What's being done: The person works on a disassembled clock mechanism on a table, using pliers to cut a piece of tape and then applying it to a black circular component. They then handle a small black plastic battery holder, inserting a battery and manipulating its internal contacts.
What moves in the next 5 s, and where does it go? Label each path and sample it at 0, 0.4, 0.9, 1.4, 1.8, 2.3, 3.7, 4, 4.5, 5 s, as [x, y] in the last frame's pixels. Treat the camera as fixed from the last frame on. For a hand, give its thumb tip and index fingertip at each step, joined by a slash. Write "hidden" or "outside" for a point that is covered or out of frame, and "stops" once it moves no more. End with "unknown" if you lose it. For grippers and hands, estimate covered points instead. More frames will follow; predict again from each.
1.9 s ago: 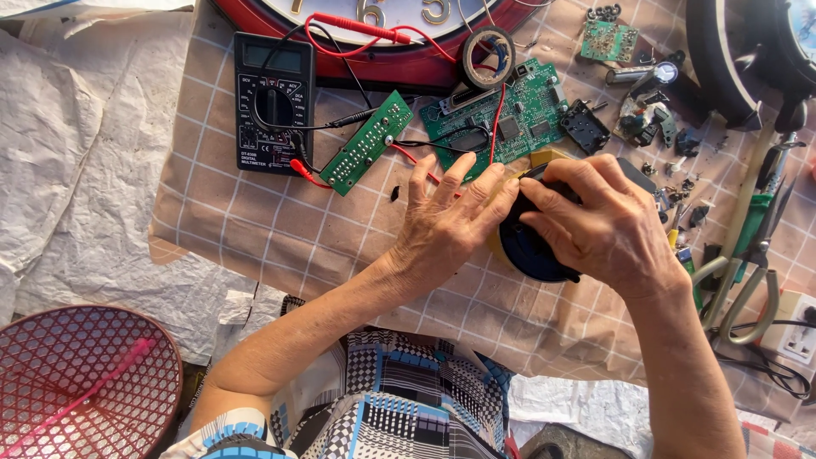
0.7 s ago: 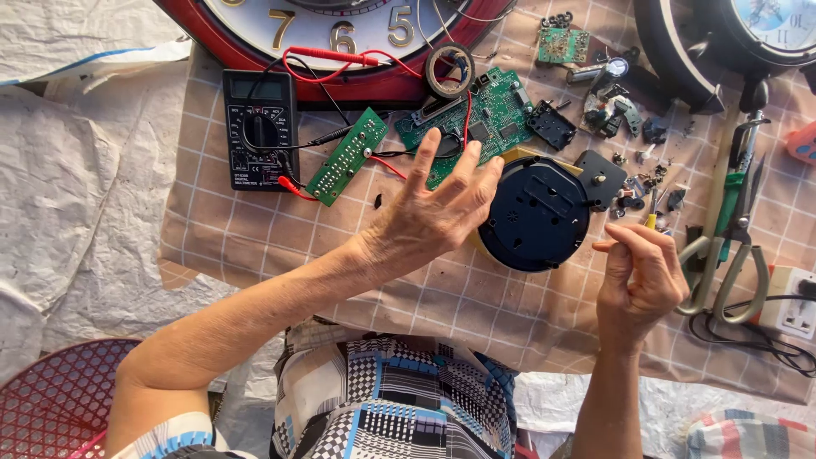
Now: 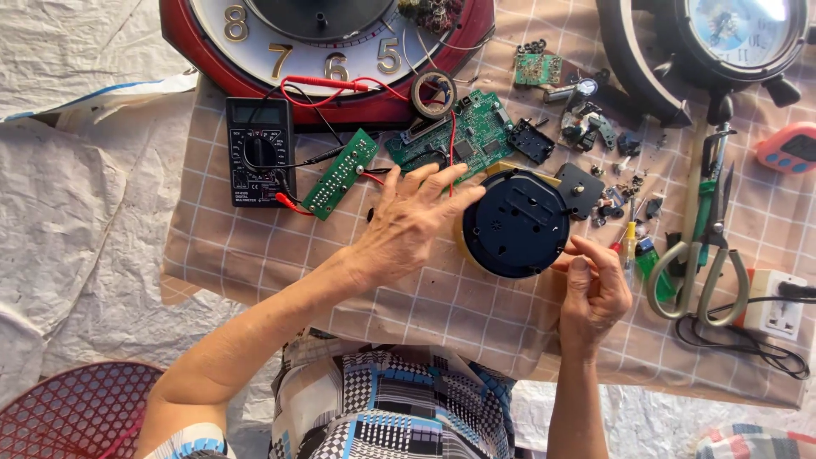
round black-backed clock with gold casing: [515, 224] [514, 225] [511, 224] [514, 222] [522, 220] [505, 233] [505, 246] [499, 241] [497, 246] [511, 246]
left hand: [428, 217]/[480, 184] [428, 222]/[464, 198] [469, 227]/[473, 182] [472, 222]/[474, 186] [471, 227]/[479, 188] [454, 230]/[455, 190] [464, 245]/[464, 201] [457, 232]/[460, 200] [460, 228]/[459, 203] [418, 237]/[426, 220]
right hand: [580, 252]/[574, 235] [554, 253]/[572, 226] [548, 253]/[564, 226] [555, 247]/[561, 223] [562, 264]/[584, 233] [552, 264]/[567, 234] [544, 272]/[550, 234] [537, 263]/[534, 234] [522, 270]/[539, 241] [609, 283]/[615, 261]

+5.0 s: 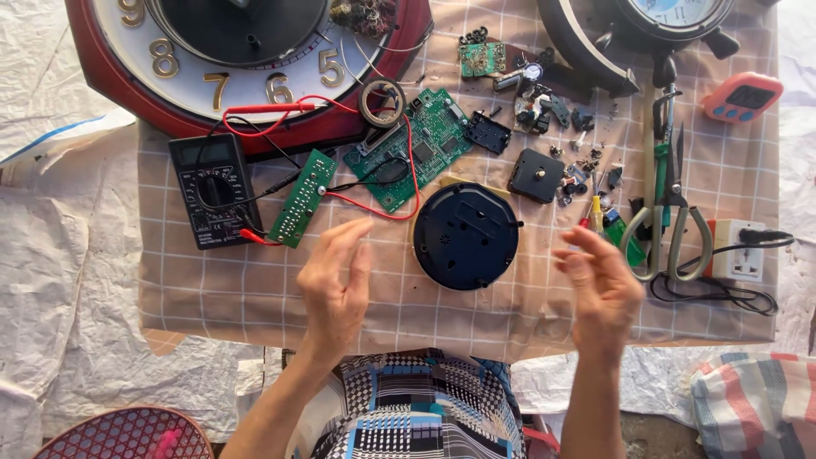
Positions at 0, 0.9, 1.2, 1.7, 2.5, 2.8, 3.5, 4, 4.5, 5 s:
round black-backed clock with gold casing: [465, 235] [458, 231] [433, 216] [395, 201] stops
black rectangular battery holder: [487, 133] [487, 133] [487, 133] [487, 133] [478, 134] [473, 160] [481, 202] [481, 202] [481, 202] [491, 213]
small black plastic piece: [583, 120] [583, 120] [583, 120] [583, 120] [583, 120] [583, 120] [568, 116] [576, 178] [560, 234] [583, 271]
left hand: [368, 243]/[375, 223] [416, 255]/[407, 218] [388, 241]/[377, 204] [349, 232]/[334, 197] [349, 240]/[337, 212] [349, 237]/[338, 211] [352, 234]/[338, 207] [349, 228]/[337, 203] [457, 278]/[469, 262] [486, 224]/[504, 203]
right hand: [575, 250]/[580, 226] [490, 262]/[511, 222] [461, 252]/[487, 206] [453, 237]/[468, 193] [482, 161]/[486, 151] [473, 180]/[478, 177] [546, 121]/[561, 109] [571, 199]/[566, 195] [562, 245]/[554, 233] [582, 278]/[580, 271]

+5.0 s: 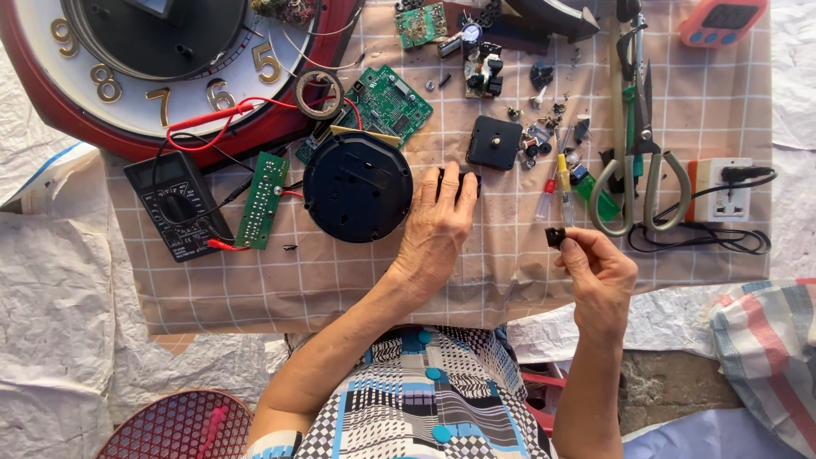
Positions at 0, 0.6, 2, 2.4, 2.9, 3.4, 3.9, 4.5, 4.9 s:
black rectangular battery holder: [459, 185] [476, 196] [459, 204] [460, 205] [454, 203] stops
small black plastic piece: [555, 237] [505, 235] [497, 195] stops
left hand: [457, 196]/[471, 173] [489, 255]/[482, 206] [443, 223]/[442, 179] [457, 217]/[445, 184] [449, 213]/[440, 183] [448, 213]/[440, 185] stops
right hand: [563, 241]/[561, 234] [517, 232]/[520, 227] [497, 204]/[509, 187] [520, 93]/[532, 91] [518, 85]/[520, 88] [494, 85]/[495, 89] [568, 128]/[573, 120] [549, 134]/[554, 130] [548, 126]/[548, 128]

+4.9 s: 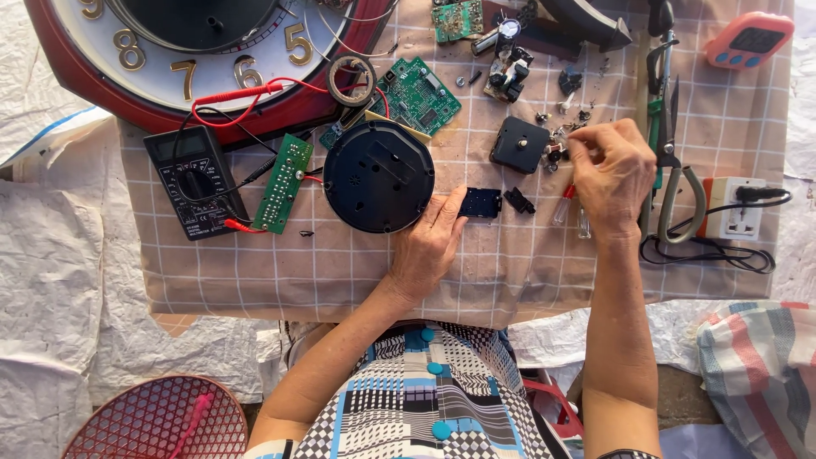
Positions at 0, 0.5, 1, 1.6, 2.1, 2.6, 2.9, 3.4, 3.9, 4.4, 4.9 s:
small black plastic piece: [519, 200] [519, 200] [519, 200] [519, 200] [519, 200] [519, 200] [519, 200] [519, 200] [523, 198] [479, 191] [477, 193]
slotted silver metal contact: hidden hidden hidden [525, 139] [517, 203] [480, 209] stops
square black clock movement: [520, 144] [520, 144] [520, 144] [497, 126] stops
right hand: [571, 136]/[572, 138] [572, 144]/[574, 141] [596, 150]/[600, 151] [534, 136]/[539, 143] [524, 204]/[526, 200] [487, 207]/[486, 202] [495, 204]/[491, 200] [569, 197]/[572, 188] [524, 205]/[533, 191] [485, 206]/[490, 187] [479, 209]/[485, 193]

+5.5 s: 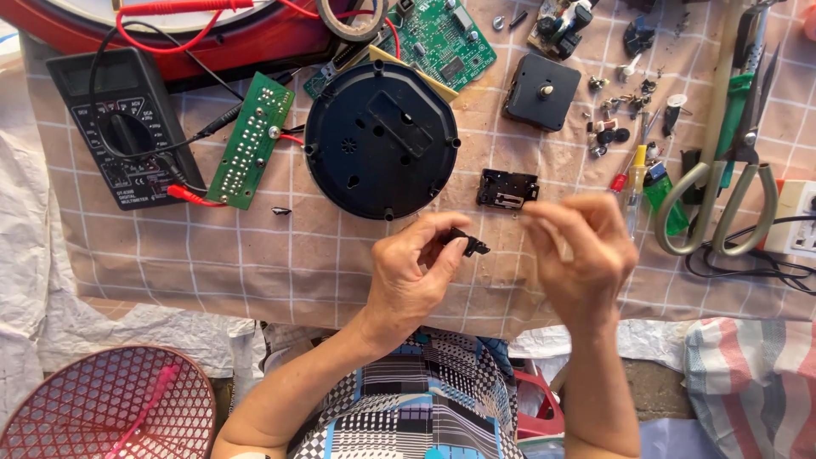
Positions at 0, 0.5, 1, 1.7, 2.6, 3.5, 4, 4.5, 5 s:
small black plastic piece: [467, 242] [448, 242] [451, 237] [457, 247] [445, 261] [479, 257] [485, 263] [479, 256] [470, 244]
slotted silver metal contact: [509, 200] [508, 201] [507, 201] [510, 236] [469, 261] [482, 263] [482, 269] [469, 259] [466, 249]
left hand: [465, 243]/[470, 220] [454, 252]/[452, 222] [450, 248]/[449, 218] [458, 260]/[457, 226] [469, 269]/[468, 238] [465, 268]/[474, 241] [483, 279]/[485, 248] [472, 262]/[477, 243] [467, 262]/[469, 223]
right hand: [526, 213]/[528, 207] [514, 191]/[527, 195] [509, 210]/[517, 195] [509, 243]/[511, 238] [470, 249]/[471, 256] [493, 268]/[500, 246] [498, 274]/[503, 260] [514, 255]/[522, 246] [625, 105]/[634, 109]

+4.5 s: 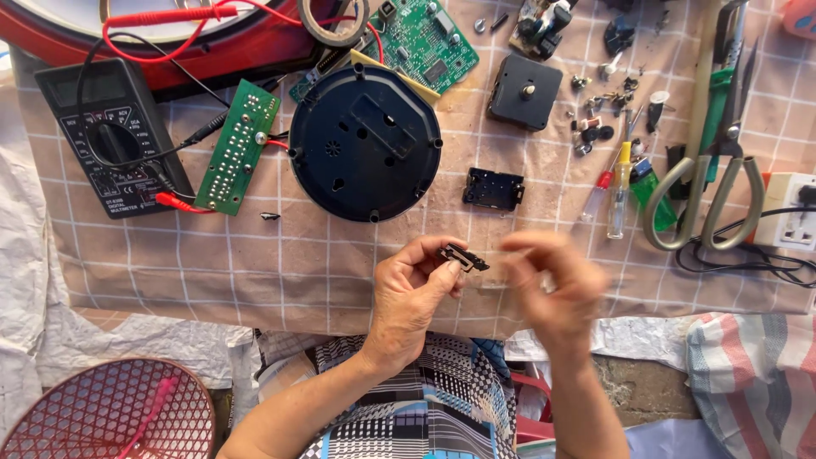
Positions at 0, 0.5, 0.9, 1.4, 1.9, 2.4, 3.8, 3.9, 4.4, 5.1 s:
small black plastic piece: [464, 258] [458, 246] [464, 245] [479, 254] [476, 265] [469, 269] [481, 266] [481, 266] [476, 267] [469, 275]
slotted silver metal contact: [459, 260] [452, 250] [458, 249] [472, 257] [474, 267] hidden [477, 268] [476, 270] [469, 271] [460, 276]
small copper coil: [588, 124] [584, 118] [597, 124] [546, 236] [493, 268] [475, 271] [503, 279] [500, 281] [496, 283] hidden
left hand: [459, 263]/[464, 244] [454, 264]/[454, 225] [459, 267]/[461, 227] [470, 277]/[474, 234] [479, 290]/[483, 246] [482, 291]/[487, 250] [473, 286]/[484, 248] [473, 286]/[482, 250] [475, 289]/[475, 252] [473, 291]/[466, 266]
right hand: [501, 255]/[509, 246] [606, 103]/[615, 107] [627, 93]/[632, 109] [554, 225]/[566, 221] [505, 261]/[508, 255] [485, 259]/[490, 259] [512, 276]/[510, 272] [509, 284]/[507, 275] [488, 301]/[508, 277] [483, 299]/[494, 292]

